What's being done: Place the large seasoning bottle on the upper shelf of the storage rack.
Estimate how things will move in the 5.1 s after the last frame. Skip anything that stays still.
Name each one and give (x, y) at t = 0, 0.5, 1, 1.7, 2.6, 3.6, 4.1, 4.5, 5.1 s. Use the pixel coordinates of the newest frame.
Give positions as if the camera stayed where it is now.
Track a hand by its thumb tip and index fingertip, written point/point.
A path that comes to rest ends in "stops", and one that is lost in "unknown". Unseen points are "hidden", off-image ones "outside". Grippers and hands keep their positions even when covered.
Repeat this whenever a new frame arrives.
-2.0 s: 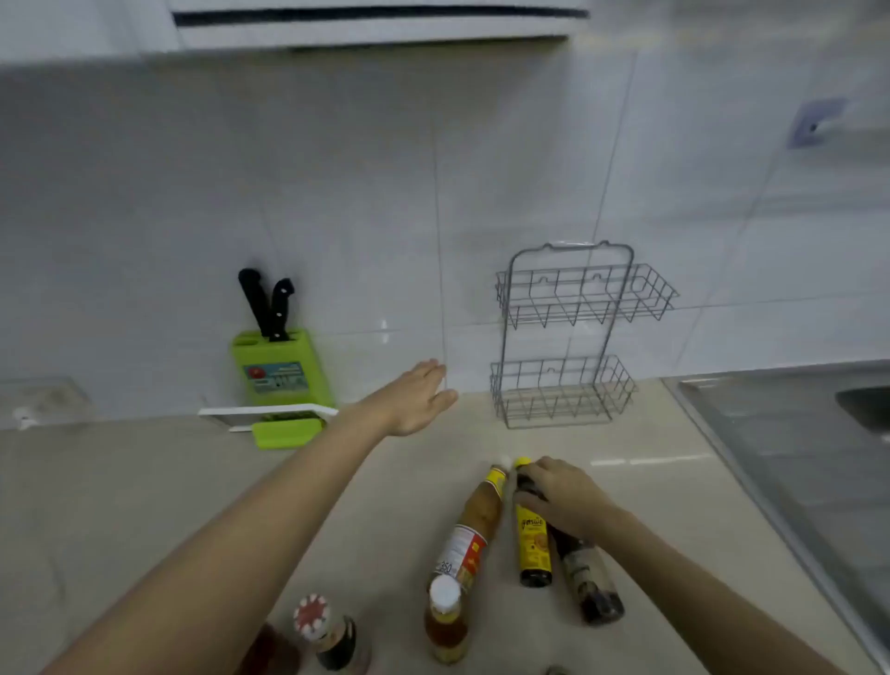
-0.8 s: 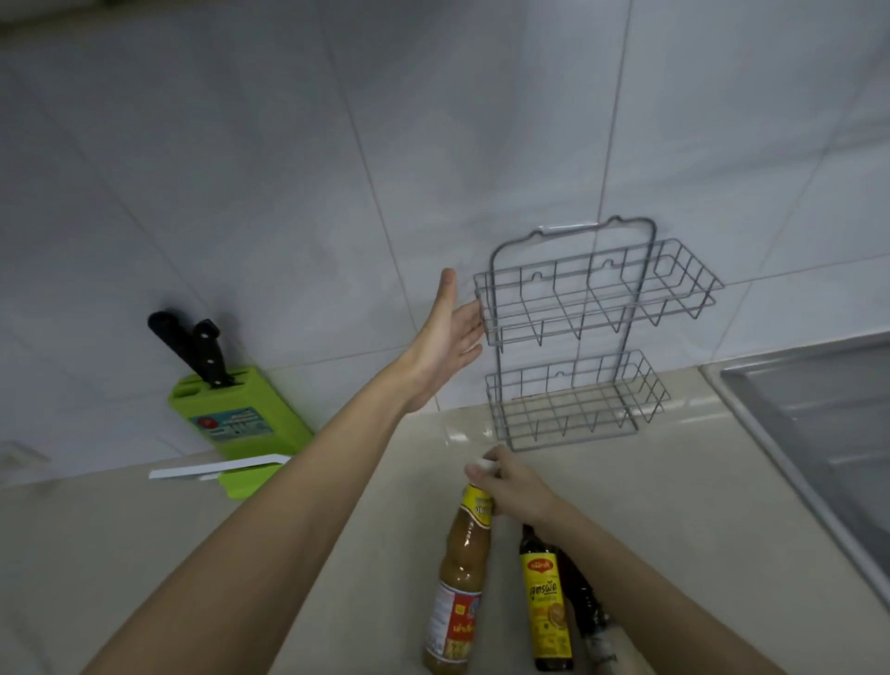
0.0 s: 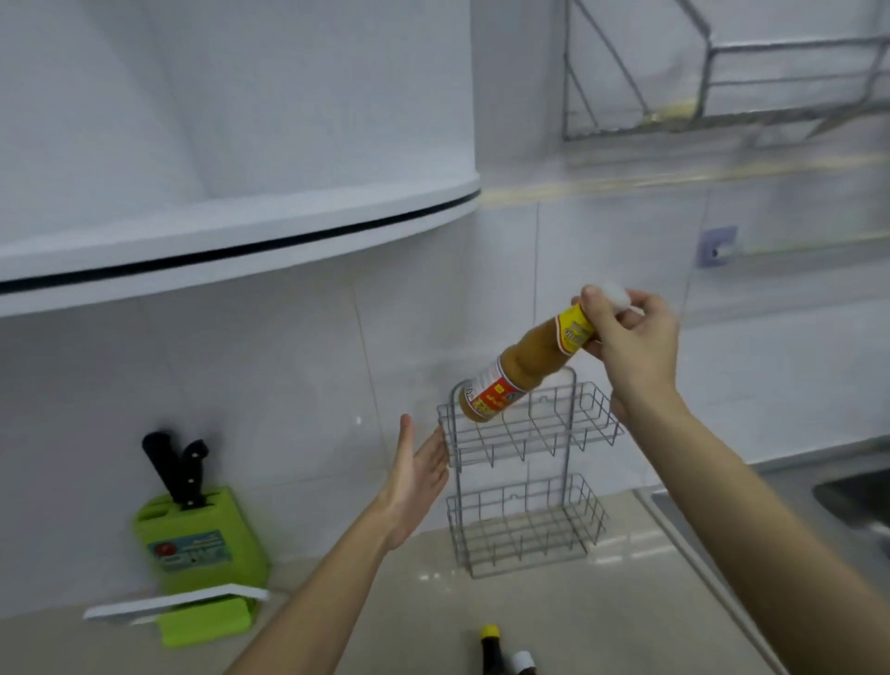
tall tan sauce bottle with yellow neck label: (533, 358) (474, 385) (463, 396) stops
Maggi bottle with yellow cap and label: (494, 665) (494, 665) (494, 665) (494, 665) outside (508, 390) (506, 405) stops
brown fish sauce bottle with white cap: (526, 668) (526, 668) (526, 668) (526, 668) outside (574, 351) (545, 376) (537, 391) (534, 394)
left hand: (407, 414)/(445, 427) (412, 417)/(449, 428) (422, 423)/(451, 427) (493, 648)/(473, 639) (492, 623)/(484, 619) (497, 336)/(474, 332) (521, 366)/(511, 359) (517, 360)/(510, 350) (458, 433)/(469, 435)
right hand: (587, 288)/(608, 293) (460, 324)/(480, 317) (452, 369)/(457, 352) outside outside/(554, 665) (575, 320)/(586, 293) (547, 356)/(546, 335) (540, 374)/(535, 354) (576, 398)/(581, 393)

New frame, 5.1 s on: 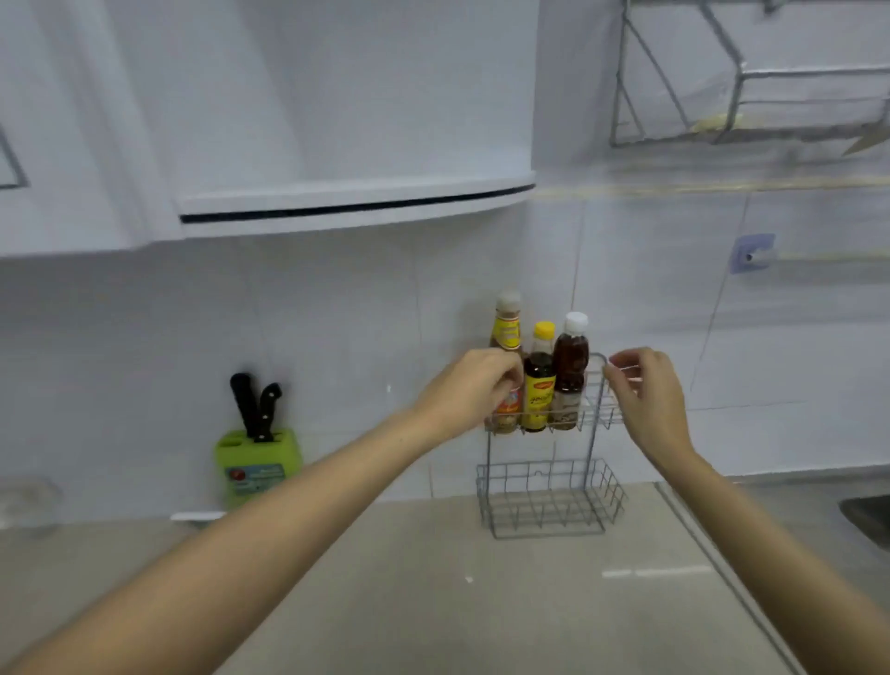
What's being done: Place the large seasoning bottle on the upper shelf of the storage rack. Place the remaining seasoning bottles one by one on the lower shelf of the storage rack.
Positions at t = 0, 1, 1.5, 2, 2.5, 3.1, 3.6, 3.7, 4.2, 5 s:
red sauce bottle with gold cap: hidden outside outside outside outside (240, 637) (481, 494) (525, 486) (539, 484) (496, 488)
left hand: (498, 390)/(508, 393) outside outside outside outside outside/(223, 643) (391, 525)/(394, 521) (413, 522)/(415, 522) (466, 518)/(470, 508) (491, 510)/(493, 475)
right hand: (603, 373)/(607, 370) outside outside outside outside outside/(204, 628) (538, 470)/(542, 472) (582, 472)/(584, 474) (569, 469)/(575, 462) (495, 452)/(490, 440)

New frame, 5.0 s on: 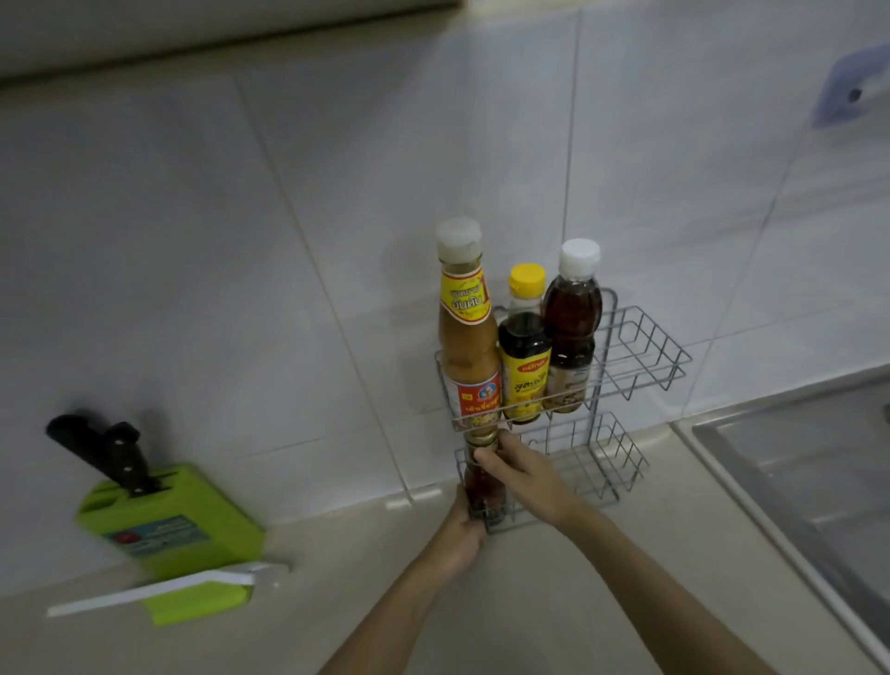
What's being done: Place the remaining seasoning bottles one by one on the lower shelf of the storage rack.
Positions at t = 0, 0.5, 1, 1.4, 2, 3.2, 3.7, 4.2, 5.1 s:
dark sauce bottle with red-and-white cap: outside outside outside outside outside outside (525, 601) (604, 459) (524, 475)
left hand: (481, 523)/(478, 468) (379, 650)/(406, 620) outside outside outside outside (375, 652)/(392, 644) (426, 540)/(441, 534) (465, 481)/(472, 474)
right hand: (476, 452)/(468, 431) (485, 631)/(480, 609) outside outside outside outside (609, 549)/(607, 557) (673, 437)/(664, 446) (518, 461)/(521, 434)

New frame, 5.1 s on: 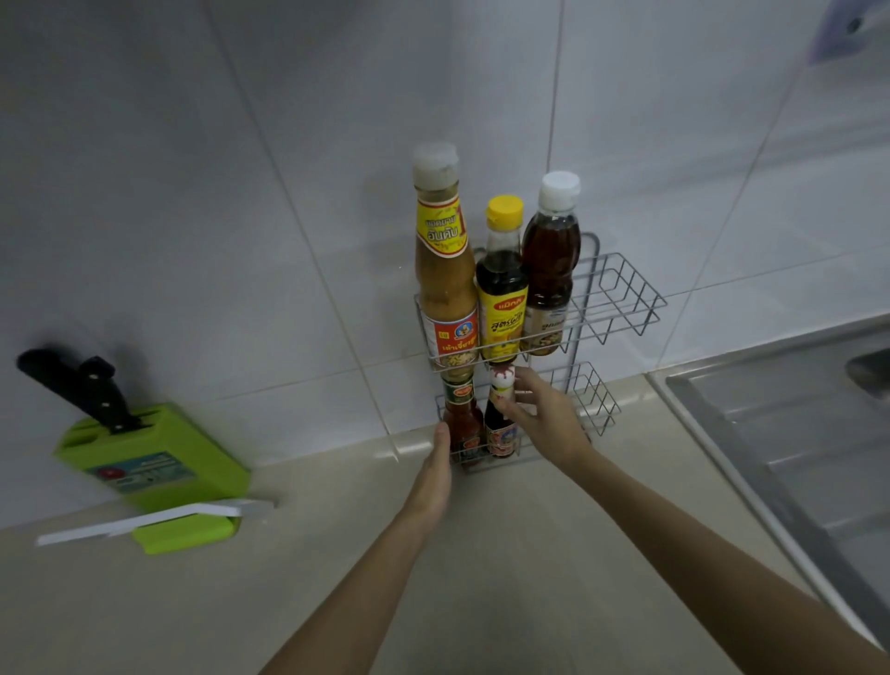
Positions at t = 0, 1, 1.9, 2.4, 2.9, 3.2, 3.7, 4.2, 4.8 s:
small chili sauce bottle with yellow label and white cap: outside outside outside outside outside outside outside (550, 488) (585, 387)
left hand: (444, 420)/(452, 416) outside outside outside outside outside outside (416, 584)/(420, 563) (451, 474)/(443, 447)
right hand: (495, 401)/(499, 377) outside outside outside outside outside outside (622, 478)/(620, 473) (622, 354)/(636, 352)

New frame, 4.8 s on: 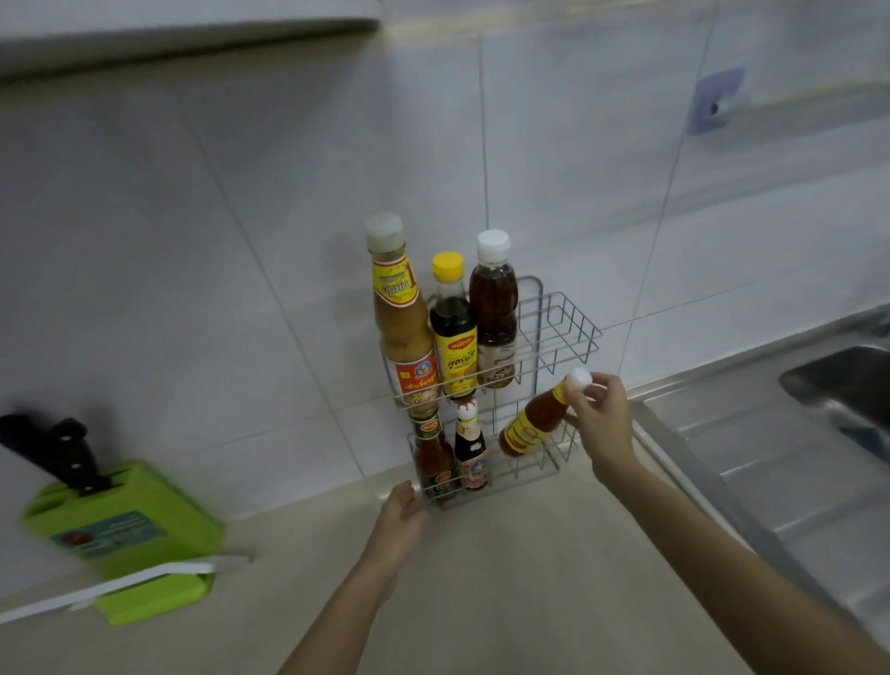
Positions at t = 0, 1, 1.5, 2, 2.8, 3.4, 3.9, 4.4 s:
small chili sauce bottle with yellow label and white cap: (542, 415) (499, 439) stops
left hand: (423, 509)/(416, 483) (431, 530)/(419, 501) outside outside outside outside outside outside
right hand: (570, 381)/(583, 379) (516, 432)/(519, 406) outside outside outside outside outside outside

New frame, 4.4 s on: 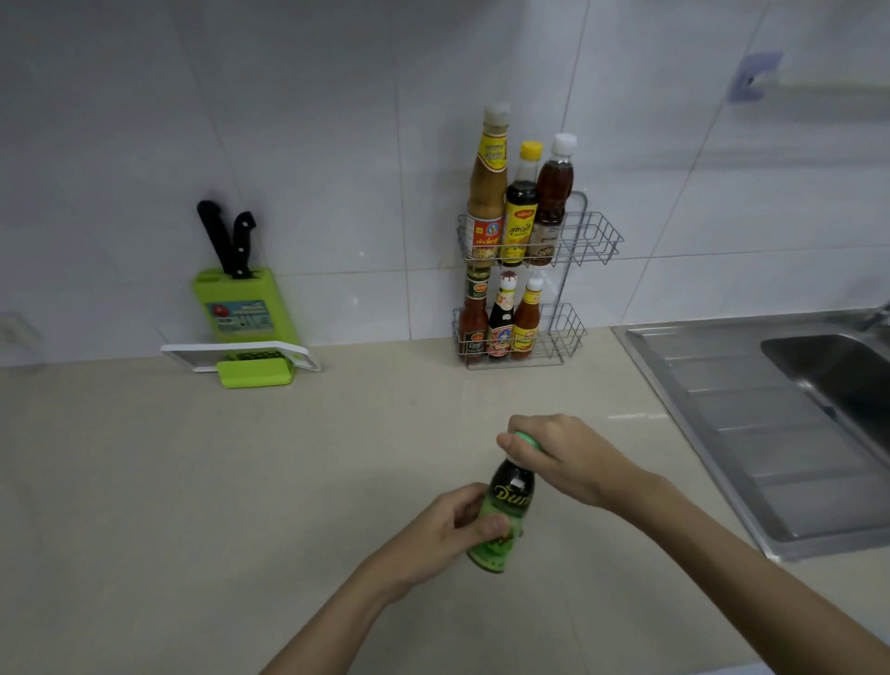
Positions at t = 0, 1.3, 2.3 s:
small green bottle with black label: (505, 511) (591, 336) (548, 326)
green bottle cap: (524, 443) (630, 336) (555, 303)
left hand: (509, 519)/(512, 509) (439, 368)/(446, 369) (463, 319)/(463, 323)
right hand: (499, 437)/(521, 451) (616, 323)/(616, 332) (550, 317)/(553, 302)

